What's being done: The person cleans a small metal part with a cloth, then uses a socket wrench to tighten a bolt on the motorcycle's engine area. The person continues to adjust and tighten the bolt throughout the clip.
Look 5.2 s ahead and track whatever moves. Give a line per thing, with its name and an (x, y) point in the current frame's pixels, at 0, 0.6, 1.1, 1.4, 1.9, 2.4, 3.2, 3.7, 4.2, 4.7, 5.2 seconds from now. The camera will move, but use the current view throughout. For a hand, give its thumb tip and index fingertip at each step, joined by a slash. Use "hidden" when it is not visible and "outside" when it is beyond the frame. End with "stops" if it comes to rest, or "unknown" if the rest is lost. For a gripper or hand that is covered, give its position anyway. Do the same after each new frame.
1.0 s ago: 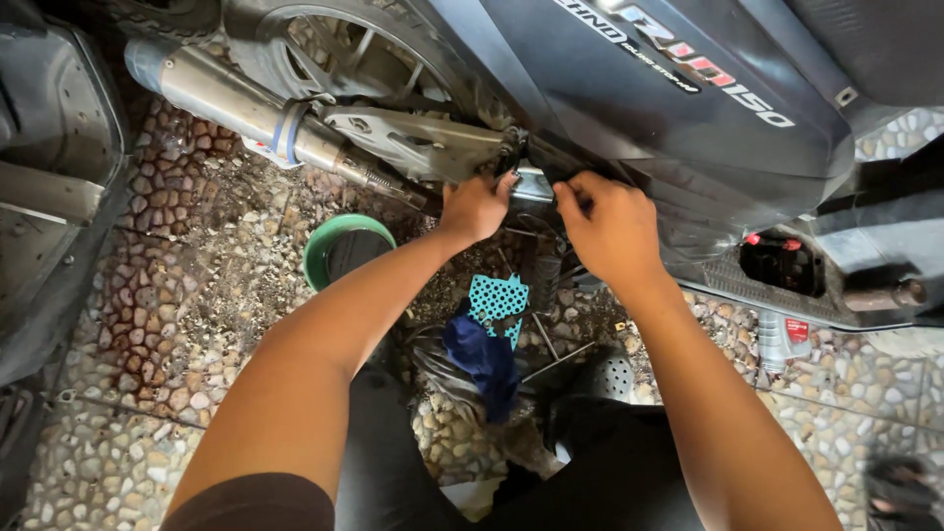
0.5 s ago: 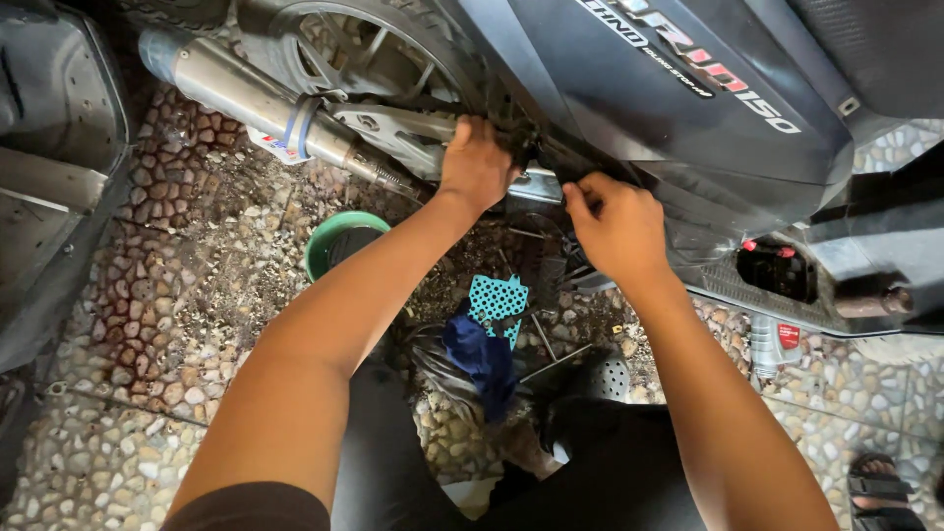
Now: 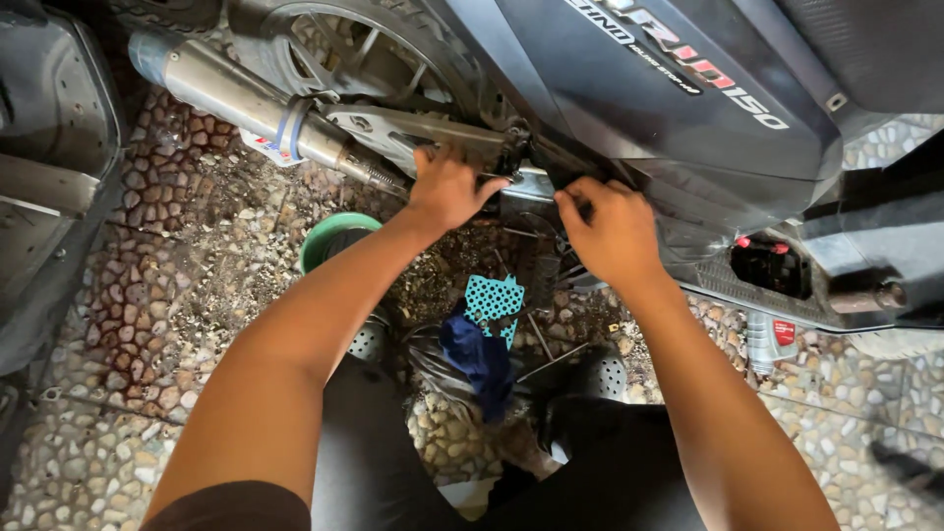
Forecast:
small metal socket wrench: (497, 176) (508, 178) (511, 167) (519, 160) (464, 151) (461, 190) (460, 178) (509, 174) (512, 176) (508, 181) (503, 174)
left hand: (507, 187)/(478, 167) (512, 181)/(499, 169) (519, 179)/(498, 152) (511, 173)/(498, 157) (474, 170)/(465, 153) (449, 200)/(453, 190) (442, 192)/(449, 181) (505, 177)/(497, 169) (511, 180)/(502, 174) (515, 183)/(505, 169) (515, 173)/(492, 164)
right hand: (560, 195)/(569, 198) (560, 195)/(570, 197) (563, 194)/(574, 198) (564, 196)/(574, 198) (560, 209)/(569, 206) (563, 224)/(567, 217) (569, 234)/(576, 241) (573, 232)/(578, 233) (574, 239)/(573, 234) stops

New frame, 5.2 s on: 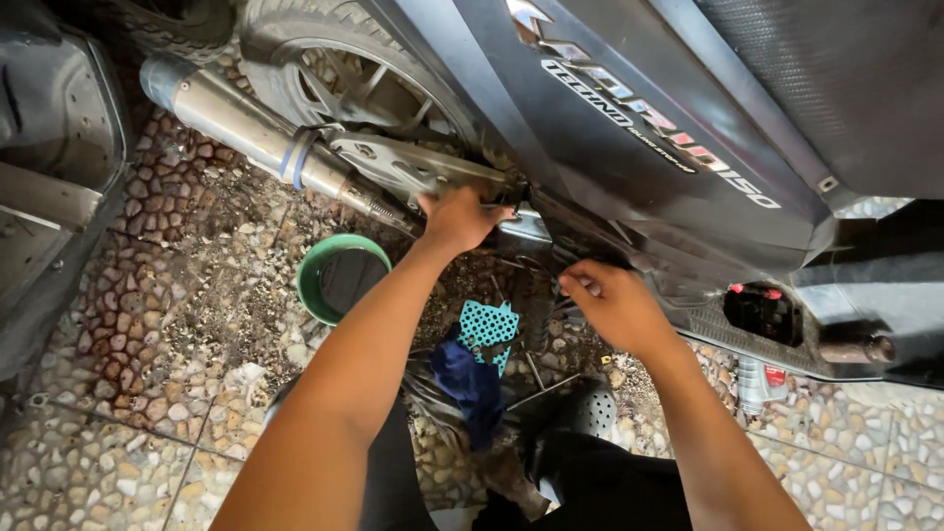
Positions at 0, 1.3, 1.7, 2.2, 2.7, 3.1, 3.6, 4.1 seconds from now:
left hand: (513, 211)/(491, 198) (517, 220)/(504, 215) (513, 211)/(490, 202) (508, 208)/(501, 193) (504, 225)/(490, 202) (509, 218)/(501, 210) (514, 215)/(500, 218) (518, 214)/(500, 225)

